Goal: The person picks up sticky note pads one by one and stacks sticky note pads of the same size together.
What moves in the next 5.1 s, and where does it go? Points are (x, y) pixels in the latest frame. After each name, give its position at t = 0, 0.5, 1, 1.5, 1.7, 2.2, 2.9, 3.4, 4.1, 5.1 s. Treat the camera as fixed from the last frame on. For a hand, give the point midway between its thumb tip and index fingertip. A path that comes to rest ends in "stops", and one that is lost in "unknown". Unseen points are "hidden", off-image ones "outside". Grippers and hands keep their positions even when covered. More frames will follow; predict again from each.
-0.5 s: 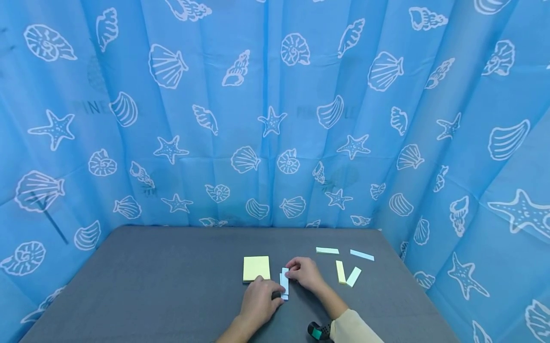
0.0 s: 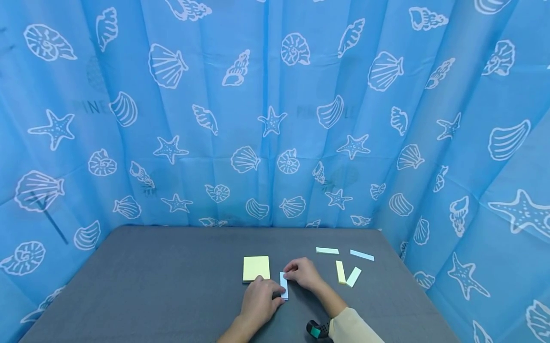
narrow pale green sticky note pad: (327, 251) (327, 251) (327, 251) (323, 251) (320, 253) (318, 258) (318, 260) (319, 258) (316, 258) (289, 269)
right hand: (289, 274) (297, 268) (322, 252) (323, 254) (321, 257) (318, 263) (318, 261) (326, 256) (323, 252) (296, 261)

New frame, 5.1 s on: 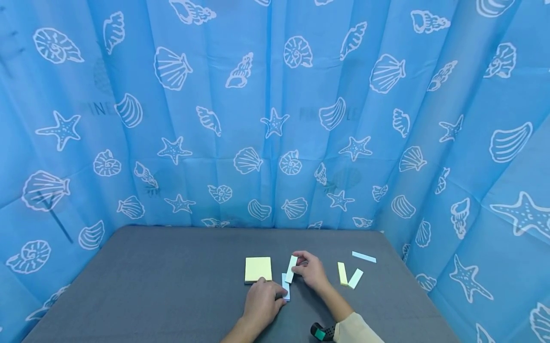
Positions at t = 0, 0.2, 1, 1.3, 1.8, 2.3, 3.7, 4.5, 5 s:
narrow pale green sticky note pad: (291, 270) (289, 271) (286, 282) stops
right hand: (298, 262) (295, 265) (290, 276) (290, 278) (299, 271) (321, 270) (344, 275) (346, 269) (344, 268)

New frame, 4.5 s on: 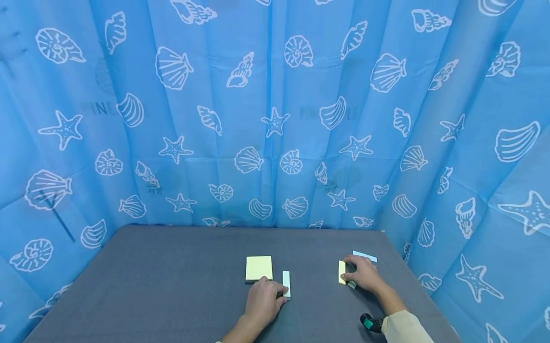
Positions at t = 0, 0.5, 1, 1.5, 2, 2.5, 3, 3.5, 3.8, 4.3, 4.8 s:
narrow yellow sticky note pad: (342, 272) (339, 275) (322, 267) (304, 268) (291, 269) (288, 275) (287, 281) stops
right hand: (347, 269) (345, 268) (328, 259) (311, 260) (299, 261) (293, 268) (291, 273) (295, 271) (307, 269) (331, 275) (352, 279)

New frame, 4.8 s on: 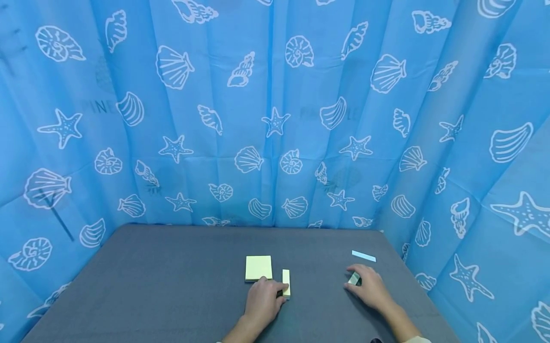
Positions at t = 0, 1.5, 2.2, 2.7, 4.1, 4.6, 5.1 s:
narrow pale green sticky note pad: (354, 278) (356, 277) (344, 271) (315, 266) (290, 265) (287, 271) (286, 278)
right hand: (351, 278) (364, 274) (353, 262) (323, 258) (297, 257) (294, 265) (292, 270)

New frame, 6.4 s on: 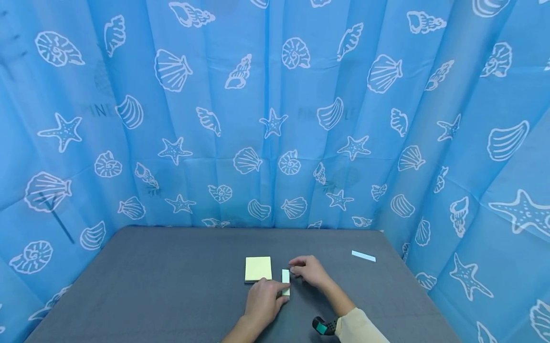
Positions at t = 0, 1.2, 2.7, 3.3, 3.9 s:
narrow light blue sticky note pad: (363, 256) (363, 256) (350, 262) (344, 263) (314, 264)
right hand: (296, 267) (360, 258) (359, 262) (355, 258) (322, 256)

